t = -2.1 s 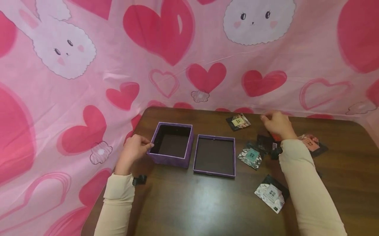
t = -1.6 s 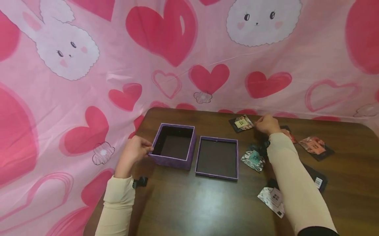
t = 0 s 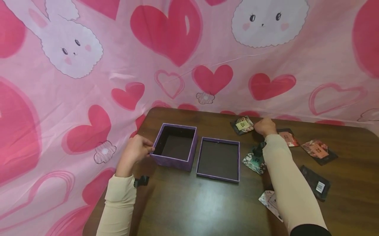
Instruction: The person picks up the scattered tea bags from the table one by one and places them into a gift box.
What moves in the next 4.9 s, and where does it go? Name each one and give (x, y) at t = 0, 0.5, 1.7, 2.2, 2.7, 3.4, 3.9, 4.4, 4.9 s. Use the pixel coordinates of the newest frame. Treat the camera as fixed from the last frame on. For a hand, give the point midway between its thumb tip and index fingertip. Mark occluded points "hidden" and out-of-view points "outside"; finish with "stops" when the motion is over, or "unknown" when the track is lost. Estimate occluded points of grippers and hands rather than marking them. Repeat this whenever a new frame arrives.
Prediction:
yellow-label tea bag: (242, 125) (246, 121) (224, 113) (183, 125) (175, 129) (178, 149) stops
right hand: (261, 128) (260, 125) (239, 114) (198, 121) (187, 124) (206, 121) (235, 119) (250, 128) (255, 144)

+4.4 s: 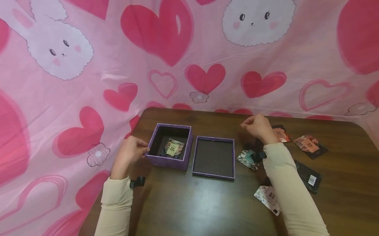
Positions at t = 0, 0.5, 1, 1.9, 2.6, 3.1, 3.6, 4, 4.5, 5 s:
teal patterned tea bag: (249, 159) (249, 159) (249, 159) (248, 152) (241, 135) (226, 128) (209, 125) (195, 127) (171, 131) (171, 150)
right hand: (243, 126) (248, 142) (248, 144) (253, 139) (250, 122) (236, 116) (220, 114) (206, 116) (183, 122) (181, 126)

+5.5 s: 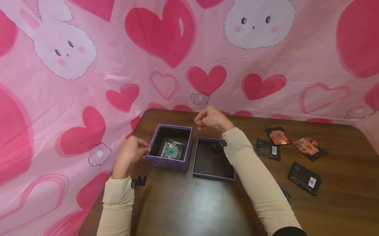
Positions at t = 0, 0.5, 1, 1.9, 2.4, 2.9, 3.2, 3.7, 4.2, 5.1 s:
red-orange tea bag: (278, 136) (278, 136) (278, 136) (278, 136) (278, 136) (274, 134) (274, 135) (277, 137) (278, 136) (285, 121)
right hand: (196, 123) (215, 121) (239, 119) (280, 126) (285, 129) (286, 129) (286, 130) (285, 129) (290, 127) (304, 114)

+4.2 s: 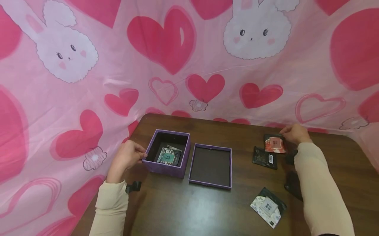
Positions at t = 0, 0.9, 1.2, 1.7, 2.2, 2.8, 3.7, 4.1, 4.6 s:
red-orange tea bag: (274, 144) (281, 128) (274, 127) (254, 124) (229, 124) (184, 135) (175, 157) stops
right hand: (286, 135) (299, 123) (290, 122) (269, 116) (242, 117) (196, 126) (189, 128) (201, 128) (227, 128)

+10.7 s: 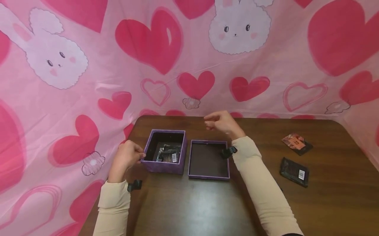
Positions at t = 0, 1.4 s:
right hand: (205, 122) (288, 124)

